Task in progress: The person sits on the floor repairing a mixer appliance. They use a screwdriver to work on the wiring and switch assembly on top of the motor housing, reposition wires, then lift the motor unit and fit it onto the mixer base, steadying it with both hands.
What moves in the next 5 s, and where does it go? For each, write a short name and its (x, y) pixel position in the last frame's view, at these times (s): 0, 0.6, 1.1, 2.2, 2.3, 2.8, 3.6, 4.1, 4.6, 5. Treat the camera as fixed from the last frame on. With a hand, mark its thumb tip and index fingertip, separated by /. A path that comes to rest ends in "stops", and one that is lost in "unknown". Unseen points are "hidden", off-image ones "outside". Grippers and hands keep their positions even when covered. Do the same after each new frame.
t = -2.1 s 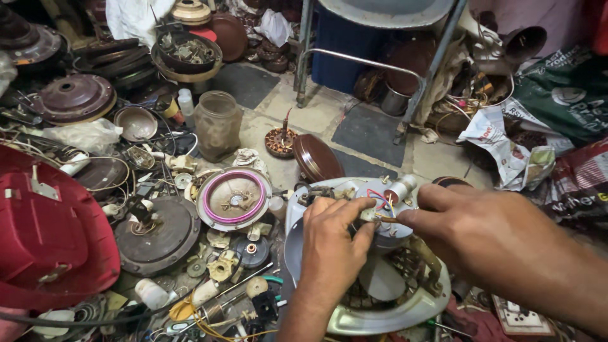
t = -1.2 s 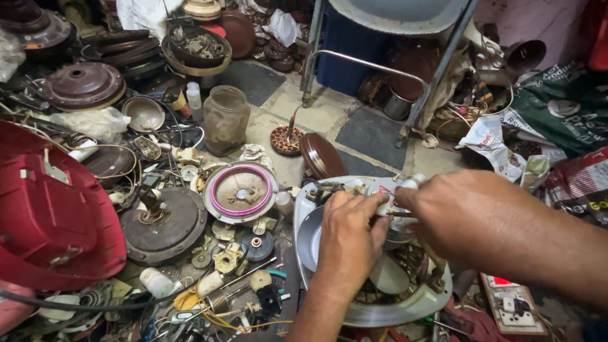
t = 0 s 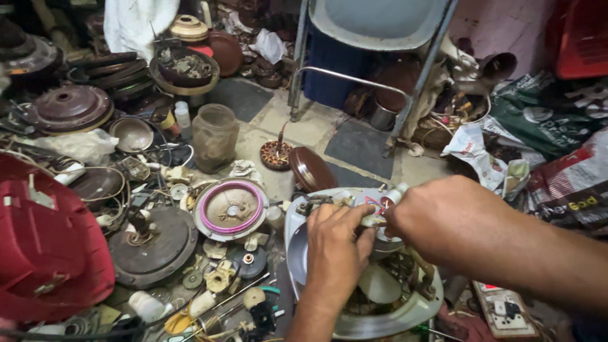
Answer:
yellow screwdriver: (383, 221) (384, 223) (385, 225) (391, 224) (387, 225) (386, 232) (387, 230) (387, 229) (412, 212) (407, 227)
right hand: (431, 236)/(424, 230) (420, 238)/(399, 223) (420, 243)/(407, 230) (428, 247)/(405, 226) (426, 247)/(400, 225) (423, 257)/(417, 244) (408, 237)/(397, 226) (403, 235)/(405, 227) (418, 217)/(421, 213) (385, 238)/(390, 205)

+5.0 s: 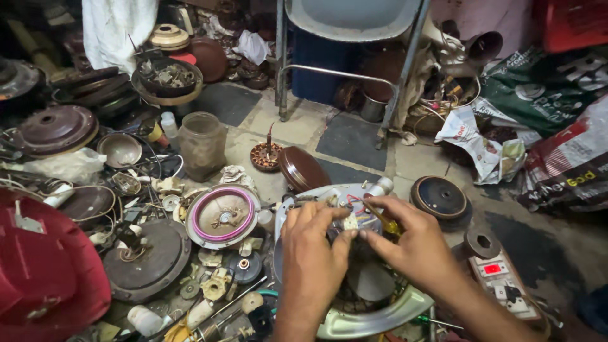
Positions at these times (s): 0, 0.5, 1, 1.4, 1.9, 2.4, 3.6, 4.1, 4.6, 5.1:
yellow screwdriver: (388, 223) (394, 222) (424, 323) (400, 329) (428, 305) (398, 254) (374, 200) (357, 202) stops
white wire terminal block: (351, 223) (349, 220) (345, 216) (346, 218) (354, 230) (357, 224) (354, 224) (354, 229) (352, 230) (360, 234)
left hand: (352, 235)/(345, 215) (350, 232)/(340, 214) (345, 227)/(333, 214) (346, 229)/(336, 213) (354, 243)/(344, 226) (357, 236)/(345, 223) (344, 238)/(334, 211) (350, 246)/(337, 231) (351, 249)/(336, 234) (357, 257)/(340, 238)
right hand: (366, 236)/(370, 202) (373, 223)/(375, 199) (425, 335)/(416, 313) (397, 336)/(397, 310) (416, 308)/(415, 288) (377, 249)/(381, 219) (363, 209)/(360, 196) (357, 218)/(349, 201) (363, 220)/(349, 204) (366, 223)/(357, 205)

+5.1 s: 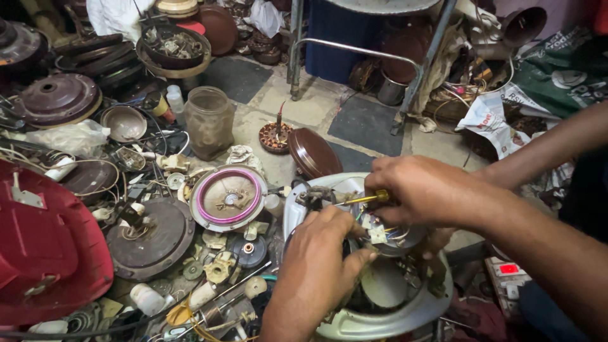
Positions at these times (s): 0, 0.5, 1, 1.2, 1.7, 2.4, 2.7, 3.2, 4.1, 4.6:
yellow screwdriver: (372, 198) (375, 195) (375, 202) (376, 204) (377, 207) (375, 206) (374, 205) (373, 207) (414, 243) (409, 231)
white wire terminal block: (377, 234) (374, 221) (370, 229) (373, 228) (370, 228) (370, 230) (369, 230) (369, 229) (368, 224) (371, 220)
left hand: (372, 258)/(355, 237) (372, 236)/(355, 220) (370, 248)/(354, 231) (371, 241)/(359, 230) (369, 244)/(355, 230) (367, 244)/(353, 231) (364, 245)/(351, 233) (367, 243)/(346, 228) (366, 239)/(350, 213) (371, 236)/(358, 219)
right hand: (383, 220)/(374, 199) (387, 211)/(374, 192) (376, 223)/(366, 203) (378, 222)/(365, 206) (382, 224)/(366, 207) (378, 222)/(367, 206) (378, 223)/(369, 204) (384, 224)/(368, 207) (391, 253)/(386, 219) (393, 230)/(408, 196)

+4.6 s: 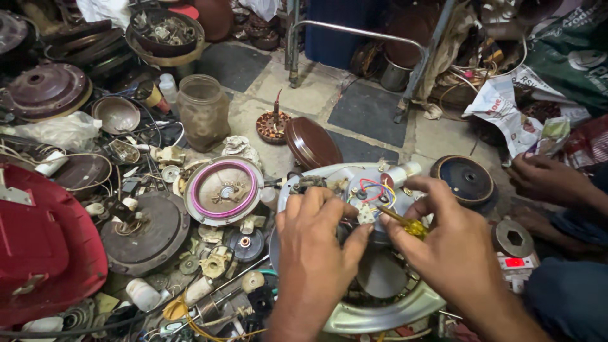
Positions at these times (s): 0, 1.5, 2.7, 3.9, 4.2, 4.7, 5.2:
yellow screwdriver: (409, 224) (385, 198) (407, 175) (406, 167) (400, 167) (396, 170) (394, 169)
white exhaust fan with motor: (369, 251) (373, 250) (382, 243) stops
left hand: (366, 231)/(353, 213) (356, 217)/(362, 196) (384, 220)/(360, 197) (384, 219)/(357, 199) (383, 219)/(357, 198) (382, 217)/(357, 197) (382, 220)/(356, 202)
right hand: (391, 223)/(407, 188) (379, 219)/(373, 198) (425, 185)/(403, 166) (406, 183)/(406, 122) (395, 180)/(391, 126) (402, 187)/(395, 127) (398, 182)/(396, 127)

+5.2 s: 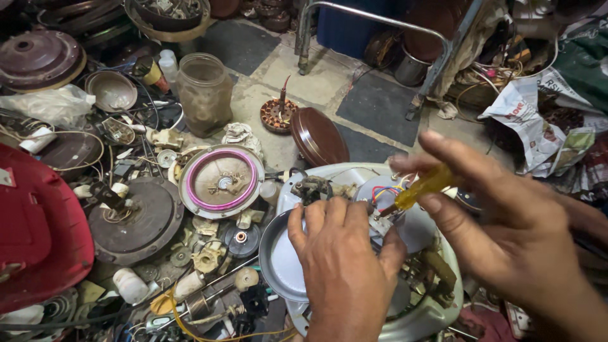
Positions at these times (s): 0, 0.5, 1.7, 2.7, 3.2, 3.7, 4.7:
yellow screwdriver: (421, 189) (423, 194) (517, 182) outside outside (453, 333) (479, 224)
grey round motor cover: (283, 257) (283, 257) (283, 257) (283, 257) (300, 255) (320, 266) (437, 211)
left hand: (395, 238)/(367, 215) (395, 233)/(366, 210) (399, 243)/(366, 205) (208, 260)/(202, 251) (323, 283)/(265, 227) (333, 292)/(264, 235) (429, 237)/(387, 139)
right hand: (423, 204)/(429, 140) (422, 213)/(428, 152) (532, 191)/(580, 138) outside/(491, 337) (461, 329)/(455, 304) (424, 318)/(422, 304) (450, 216)/(462, 188)

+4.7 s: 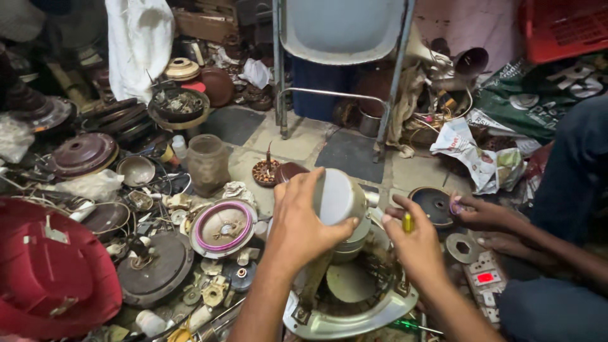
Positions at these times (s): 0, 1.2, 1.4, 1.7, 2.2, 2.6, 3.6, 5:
yellow screwdriver: (407, 221) (375, 200) (388, 195) (411, 185) (396, 181) (412, 166) (351, 218) (366, 182)
grey round motor cover: (340, 199) (301, 210) (303, 211) (314, 218) (282, 266) (283, 281) stops
left hand: (352, 222)/(317, 168) (306, 230)/(274, 197) (307, 227)/(276, 196) (325, 233)/(293, 182) (301, 246)/(282, 206) (325, 233)/(332, 191) (322, 224)/(326, 215) (339, 232)/(322, 216)
right hand: (385, 219)/(392, 199) (359, 197)/(350, 194) (382, 184)/(373, 177) (418, 142)/(412, 138) (393, 171)/(399, 145) (391, 177)/(393, 147) (334, 236)/(340, 226) (366, 183)/(369, 151)

